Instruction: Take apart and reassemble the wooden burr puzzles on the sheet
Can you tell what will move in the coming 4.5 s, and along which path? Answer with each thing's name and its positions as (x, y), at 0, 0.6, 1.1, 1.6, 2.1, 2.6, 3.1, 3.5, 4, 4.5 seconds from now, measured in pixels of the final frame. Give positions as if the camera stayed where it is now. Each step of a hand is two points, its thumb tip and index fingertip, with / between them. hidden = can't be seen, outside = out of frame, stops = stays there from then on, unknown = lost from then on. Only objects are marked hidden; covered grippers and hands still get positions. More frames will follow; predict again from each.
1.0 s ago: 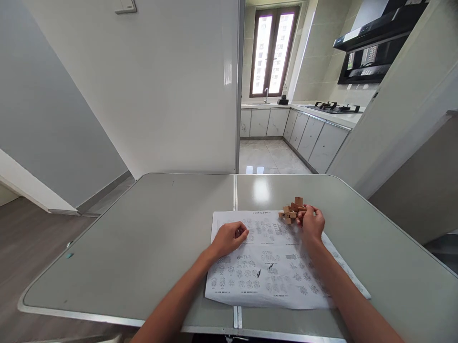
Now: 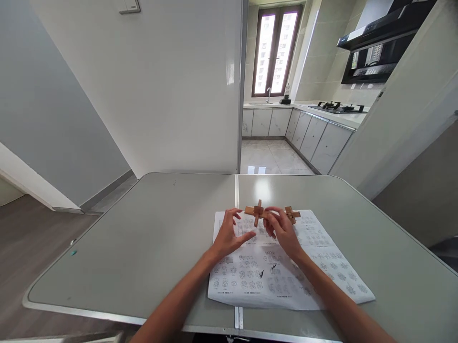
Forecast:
flat wooden puzzle piece with closed slot: (256, 212) (246, 226) stops
flat wooden puzzle piece with side notch: (258, 212) (247, 229) (247, 229) (247, 229) (246, 227) (244, 221) (246, 229) (245, 229) (245, 230) (244, 222)
left hand: (255, 235)/(244, 213) (259, 247)/(249, 214) (258, 246)/(249, 213) (258, 245)/(250, 213) (257, 243)/(250, 214) (250, 229)/(246, 210) (254, 238)/(247, 210) stops
right hand: (269, 214)/(266, 212) (258, 224)/(255, 223) (259, 223)/(255, 224) (258, 223)/(255, 224) (256, 225)/(255, 226) (255, 229)/(251, 225) (257, 228)/(253, 223) (257, 228)/(253, 223) (257, 228)/(253, 224) (255, 228)/(251, 228)

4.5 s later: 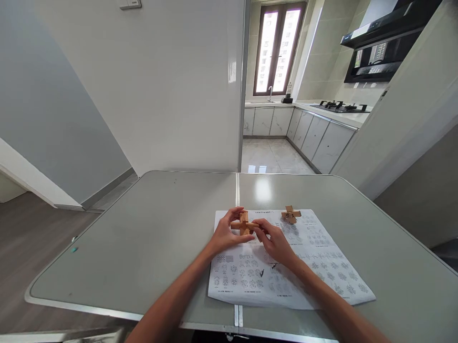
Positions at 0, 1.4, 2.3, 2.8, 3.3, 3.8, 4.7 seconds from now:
flat wooden puzzle piece with closed slot: (245, 226) (237, 219) (243, 226) (243, 227) (244, 227) (249, 223) (253, 228)
flat wooden puzzle piece with cross notch: hidden (255, 221) (250, 233) stops
left hand: (255, 239)/(246, 210) (250, 230)/(235, 204) (255, 240)/(243, 211) (251, 232)/(244, 210) (252, 229)/(248, 215) (248, 228)/(250, 216) (245, 226)/(252, 224)
right hand: (255, 227)/(251, 227) (252, 229)/(259, 211) (256, 225)/(251, 225) (255, 227)/(250, 227) (256, 226)/(251, 227) (262, 219)/(256, 222) (259, 227)/(256, 228)

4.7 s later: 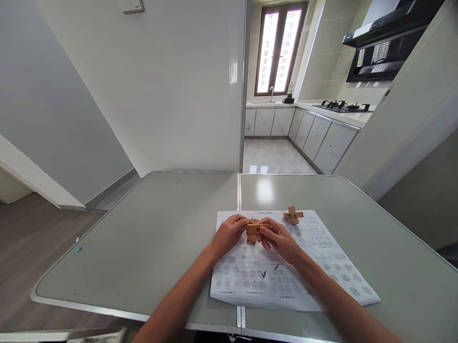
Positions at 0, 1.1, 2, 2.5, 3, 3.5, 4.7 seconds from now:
flat wooden puzzle piece with closed slot: (255, 229) (263, 238) (248, 233) (235, 222) (238, 225) hidden (233, 217)
flat wooden puzzle piece with side notch: hidden (245, 224) hidden hidden (216, 220) (220, 223) (220, 223)
flat wooden puzzle piece with cross notch: (252, 236) (252, 236) (243, 235) hidden hidden hidden (227, 220)
light wooden block burr puzzle: (293, 215) (293, 215) (293, 215) (293, 215) (293, 215) (289, 215) (256, 233)
left hand: (248, 226)/(254, 225) (244, 226)/(238, 231) (259, 248)/(252, 219) (247, 227)/(236, 212) (247, 229)/(244, 214) (249, 231)/(251, 221) (261, 246)/(258, 223)
right hand: (261, 228)/(258, 229) (262, 223)/(264, 227) (259, 225)/(254, 223) (258, 227)/(254, 224) (268, 219)/(266, 215) (282, 216)/(281, 217) (266, 233)/(267, 238)

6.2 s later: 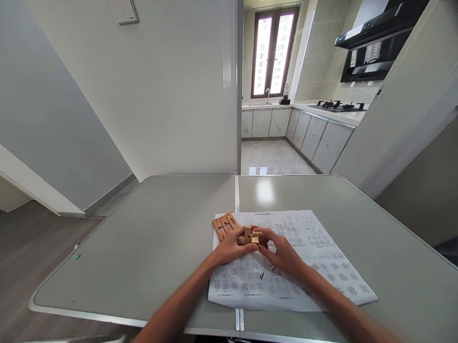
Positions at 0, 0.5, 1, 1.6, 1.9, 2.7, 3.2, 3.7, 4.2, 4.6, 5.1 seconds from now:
light wooden block burr puzzle: (249, 236) (246, 231) (250, 236) (252, 235) (257, 241) (262, 247) (259, 246) (254, 246) (253, 243) (250, 231) (249, 218)
left hand: (258, 247)/(258, 228) (242, 219)/(251, 222) (245, 222)/(253, 224) (251, 229)/(260, 226) (252, 232)/(260, 230) (249, 237)/(258, 224) (255, 261)/(260, 228) (262, 265)/(257, 232) (261, 259)/(257, 233) (259, 242)/(253, 220) (256, 225)/(250, 211)
right hand: (259, 245)/(253, 234) (264, 230)/(267, 232) (257, 238)/(264, 242) (257, 238)/(257, 242) (264, 227)/(265, 235) (266, 232)/(273, 242) (264, 233)/(264, 237) (263, 236)/(259, 238) (263, 235)/(258, 235) (265, 229)/(262, 226) (264, 230)/(261, 227)

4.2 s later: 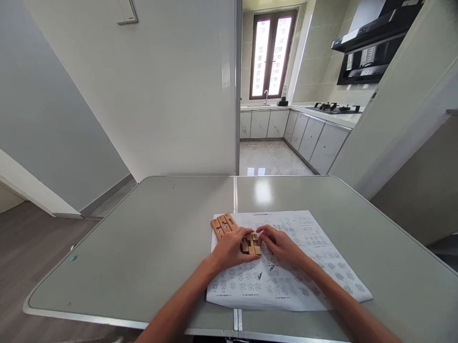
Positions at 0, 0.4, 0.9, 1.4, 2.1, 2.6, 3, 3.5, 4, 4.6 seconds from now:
flat wooden puzzle piece with closed slot: (230, 222) (230, 222) hidden hidden hidden (230, 223) (229, 224) (230, 224) (229, 224) (235, 240)
flat wooden puzzle piece with cross notch: (224, 225) (224, 225) hidden hidden hidden (224, 226) (223, 228) (224, 229) (224, 229) (229, 244)
light wooden block burr puzzle: (251, 244) (248, 231) (247, 219) (246, 219) (245, 218) (242, 221) stops
left hand: (259, 259)/(255, 234) (258, 243)/(251, 221) (254, 226)/(248, 212) (255, 228)/(247, 209) (252, 226)/(251, 214) (231, 244)/(226, 211) (235, 239)/(226, 211) (236, 235)/(229, 212) (236, 235)/(228, 213) (239, 253)/(235, 225)
right hand: (262, 236)/(257, 236) (264, 229)/(260, 226) (262, 231)/(259, 228) stops

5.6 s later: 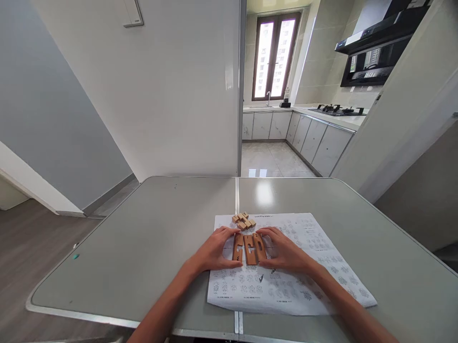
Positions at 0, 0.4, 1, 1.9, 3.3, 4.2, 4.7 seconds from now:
flat wooden puzzle piece with side notch: (238, 248) (235, 243) (245, 237) (247, 240) (248, 243) (253, 246) (259, 246)
left hand: (240, 267)/(243, 233) (238, 251)/(232, 245) (239, 237)/(234, 248) (239, 237)/(231, 249) (241, 241)/(235, 251) (245, 244)/(239, 255) (248, 244)/(242, 256)
right hand: (261, 263)/(255, 235) (260, 255)/(257, 229) (257, 254)/(258, 225) (261, 260)/(255, 223) (258, 263)/(253, 224) (255, 268)/(249, 228) (255, 267)/(249, 229)

